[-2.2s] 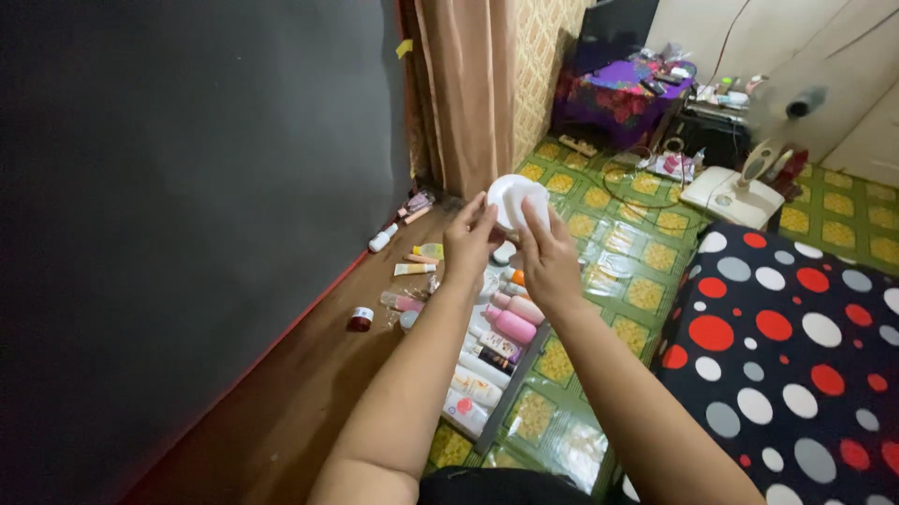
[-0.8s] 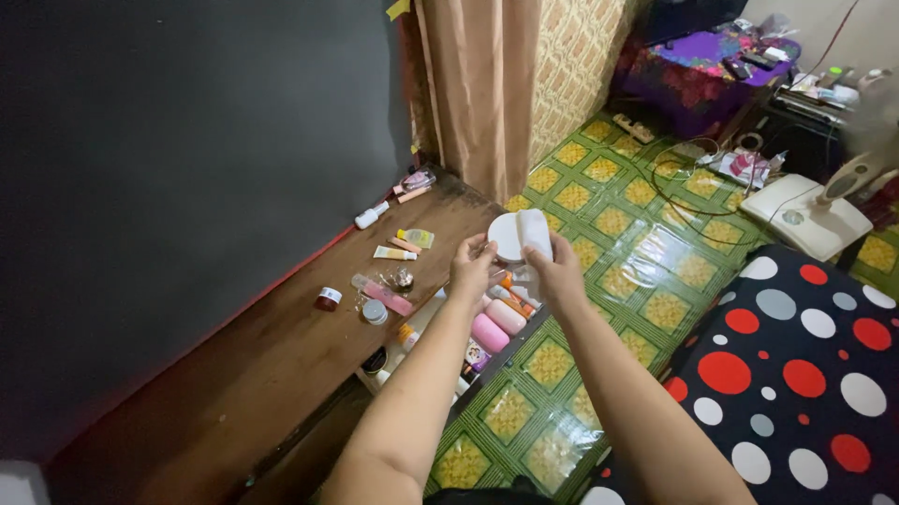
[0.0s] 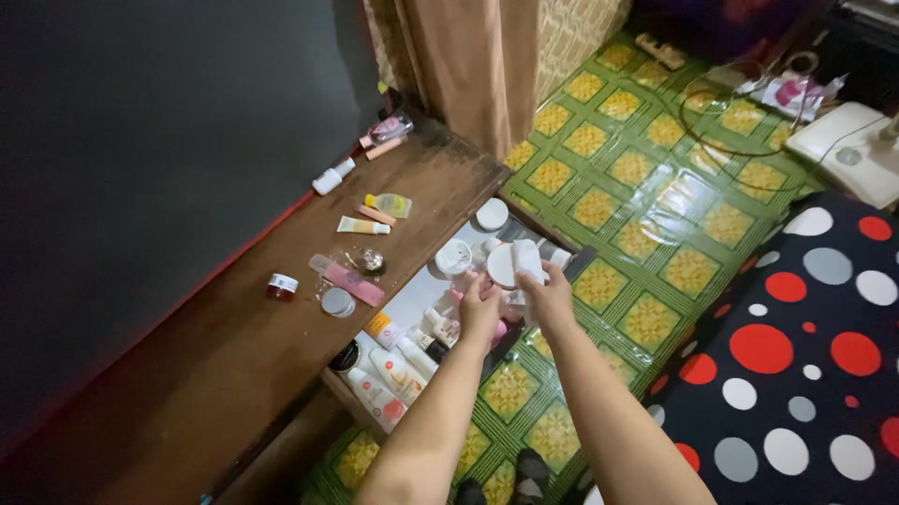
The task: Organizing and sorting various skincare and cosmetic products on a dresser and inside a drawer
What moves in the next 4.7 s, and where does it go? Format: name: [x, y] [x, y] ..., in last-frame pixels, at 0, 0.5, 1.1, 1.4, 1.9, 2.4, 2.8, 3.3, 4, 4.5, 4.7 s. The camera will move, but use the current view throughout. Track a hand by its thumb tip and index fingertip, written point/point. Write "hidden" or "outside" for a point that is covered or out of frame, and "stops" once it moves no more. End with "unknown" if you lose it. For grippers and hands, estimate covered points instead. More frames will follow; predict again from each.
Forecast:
round white cream jar: [507, 265] [495, 231] [487, 225] [482, 223] [478, 223] [478, 225] [479, 222] [479, 224] [475, 232] stops
white cleaning wipe: [527, 262] [512, 227] [501, 220] [497, 220] [505, 222] [500, 225] [498, 224] [495, 223] [462, 229] [382, 277] [375, 287]
left hand: [499, 288]/[493, 271] [495, 260]/[484, 240] [495, 256]/[477, 233] [491, 257]/[473, 232] [495, 259]/[475, 233] [488, 263]/[474, 235] [488, 262]/[475, 234] [491, 263]/[474, 236] [417, 275]/[414, 273] [375, 295]/[372, 291] [373, 296]/[368, 293]
right hand: [519, 276]/[533, 263] [507, 238]/[517, 229] [499, 228]/[508, 220] [496, 227]/[506, 219] [501, 230]/[510, 221] [499, 232]/[503, 220] [505, 240]/[495, 221] [500, 245]/[486, 228] [464, 245]/[474, 216] [391, 294]/[391, 271] [378, 302]/[378, 282]

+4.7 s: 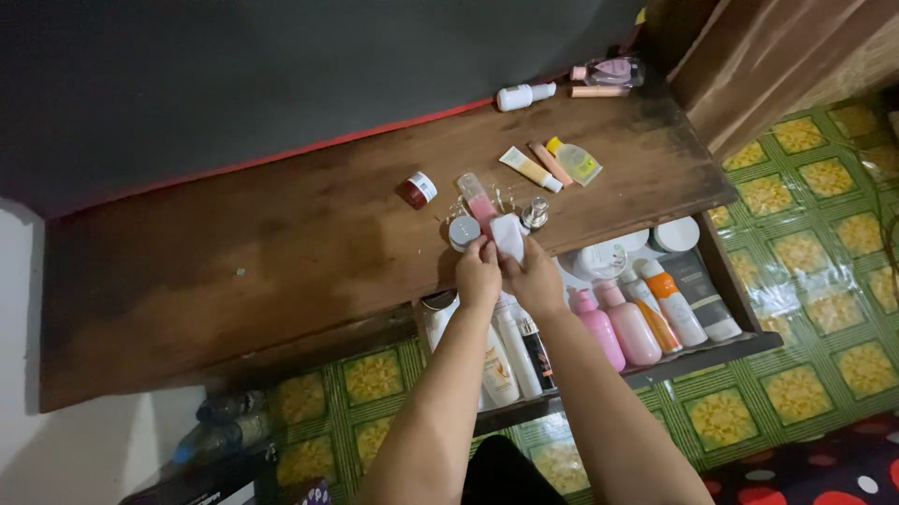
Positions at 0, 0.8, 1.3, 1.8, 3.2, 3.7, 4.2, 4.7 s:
white cleaning wipe: [507, 237] [525, 257] [691, 206] outside outside outside outside outside
pink spray bottle with clear cap: [482, 212] [499, 229] [610, 303] [758, 306] [812, 270] [771, 287] [811, 349] [882, 325]
left hand: [491, 242]/[485, 235] [509, 275]/[496, 242] [602, 352]/[600, 282] [759, 395]/[763, 312] [750, 327]/[773, 281] [733, 330]/[755, 316] [807, 400]/[838, 357] [881, 395]/outside
right hand: [502, 254]/[512, 233] [520, 277]/[518, 257] [696, 197]/[688, 199] outside outside outside outside outside

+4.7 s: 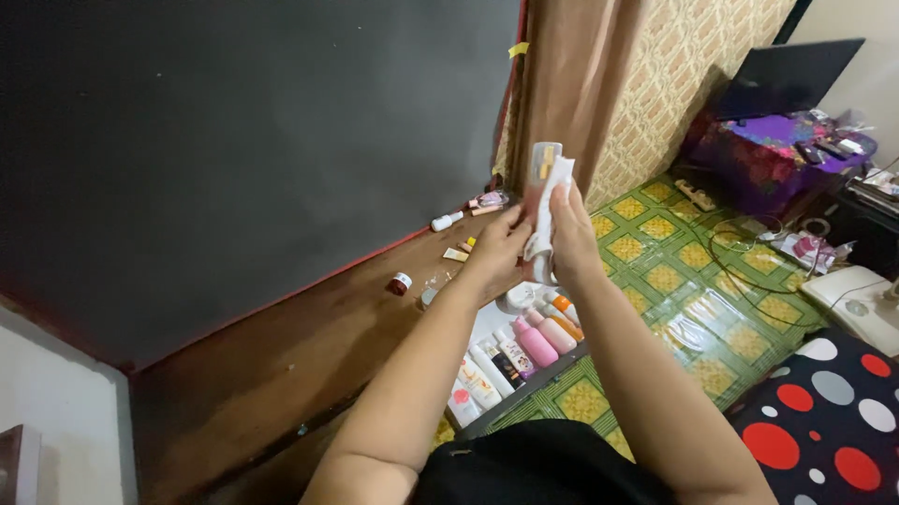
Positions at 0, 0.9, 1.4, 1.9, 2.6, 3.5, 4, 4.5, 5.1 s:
white cleaning wipe: [551, 208] [520, 236] [535, 239] [533, 249] [518, 242] [558, 193] [540, 209] [567, 222] [574, 222]
pink spray bottle with clear cap: [539, 203] [494, 185] [493, 207] [499, 215] [497, 205] [525, 241] [525, 247] [530, 252] [528, 227]
left hand: [532, 214]/[546, 203] [491, 191]/[493, 183] [481, 194]/[492, 190] [488, 203]/[497, 203] [493, 191]/[494, 183] [520, 221]/[533, 233] [519, 228]/[527, 232] [522, 230]/[519, 240] [523, 210]/[504, 205]
right hand: [562, 187]/[550, 168] [518, 223]/[512, 202] [532, 217]/[511, 225] [529, 233]/[515, 235] [514, 231]/[514, 207] [551, 209]/[564, 181] [545, 216]/[554, 219] [562, 218]/[571, 229] [573, 212]/[572, 224]

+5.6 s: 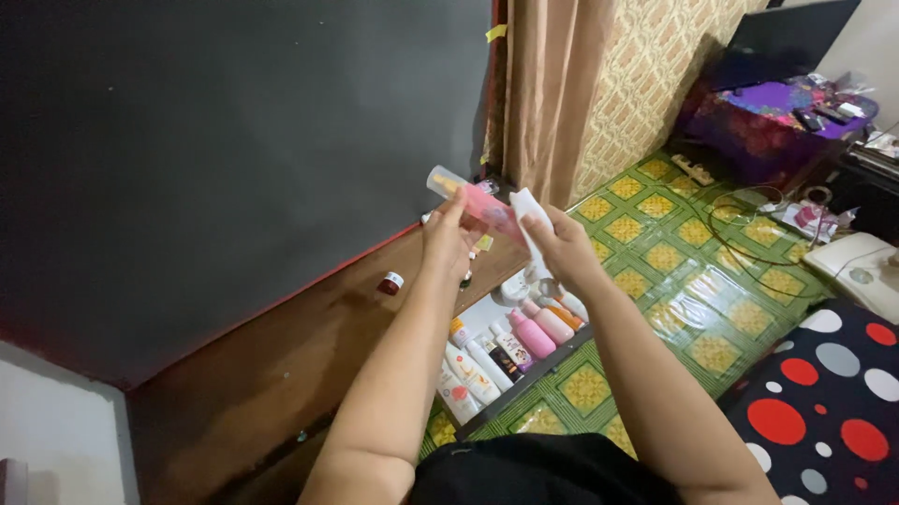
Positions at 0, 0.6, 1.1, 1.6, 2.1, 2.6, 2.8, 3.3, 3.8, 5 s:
white cleaning wipe: [531, 224] [562, 191] [545, 225] [537, 246] [572, 221] [563, 243] [586, 215] [559, 222] [553, 251] [561, 232]
pink spray bottle with clear cap: [482, 205] [540, 265] [534, 217] [531, 188] [556, 224] [511, 211] [524, 220] [515, 220] [505, 212] [543, 228]
left hand: [460, 189]/[469, 193] [545, 226]/[548, 220] [527, 203]/[532, 198] [511, 172]/[518, 170] [555, 222]/[556, 209] [491, 194]/[492, 205] [507, 211]/[509, 208] [500, 209]/[505, 210] [500, 205]/[501, 206] [541, 236]/[542, 217]
right hand: [526, 218]/[520, 217] [575, 173]/[560, 175] [548, 222]/[546, 202] [533, 243]/[544, 206] [578, 207]/[562, 212] [558, 234]/[554, 221] [589, 207]/[586, 206] [557, 208]/[568, 224] [539, 241]/[532, 238] [561, 207]/[556, 194]

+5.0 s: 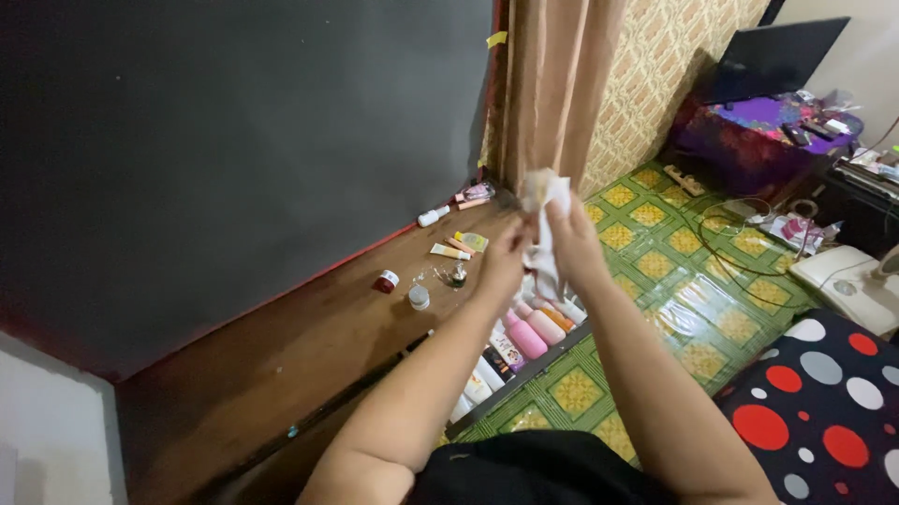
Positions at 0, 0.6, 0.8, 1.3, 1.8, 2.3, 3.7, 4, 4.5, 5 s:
white cleaning wipe: [552, 229] [527, 261] [553, 227] [522, 263] [519, 280] [512, 338] [480, 324] hidden hidden hidden
pink spray bottle with clear cap: [535, 224] [497, 202] [535, 228] [487, 220] [493, 249] [479, 303] [463, 299] stops
left hand: [532, 232]/[534, 213] [503, 210]/[500, 204] [532, 228]/[532, 219] [489, 225]/[481, 226] [499, 268]/[492, 257] [486, 316]/[483, 313] [470, 315]/[461, 324] [464, 309]/[458, 315] [467, 314]/[457, 315] [472, 315]/[463, 318]
right hand: [553, 203]/[548, 191] [522, 244]/[521, 222] [555, 203]/[545, 201] [513, 274]/[520, 244] [514, 291]/[520, 267] [507, 349]/[518, 331] [486, 335]/[484, 318] [488, 340]/[480, 319] [488, 343]/[481, 323] [493, 339]/[484, 316]

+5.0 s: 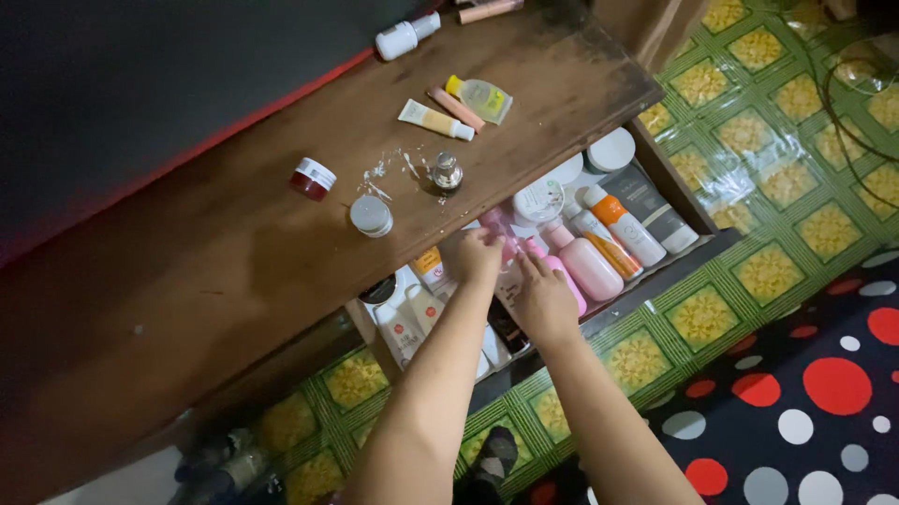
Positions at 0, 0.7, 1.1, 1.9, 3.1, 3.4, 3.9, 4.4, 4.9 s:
white cleaning wipe: hidden [542, 200] [540, 142] [464, 156] outside outside [734, 12] [815, 89] [859, 37]
pink spray bottle with clear cap: [501, 234] [545, 256] stops
small green bottle with silver cap: [445, 173] [445, 173] [445, 173] [440, 143] outside outside outside outside outside
left hand: [502, 236]/[489, 235] [465, 190]/[457, 183] [436, 165]/[429, 156] [453, 143]/[442, 137] outside outside outside outside outside
right hand: [526, 292]/[520, 254] [543, 222]/[555, 191] [537, 165]/[552, 128] [468, 154]/[465, 138] outside outside outside outside/[751, 6] unknown

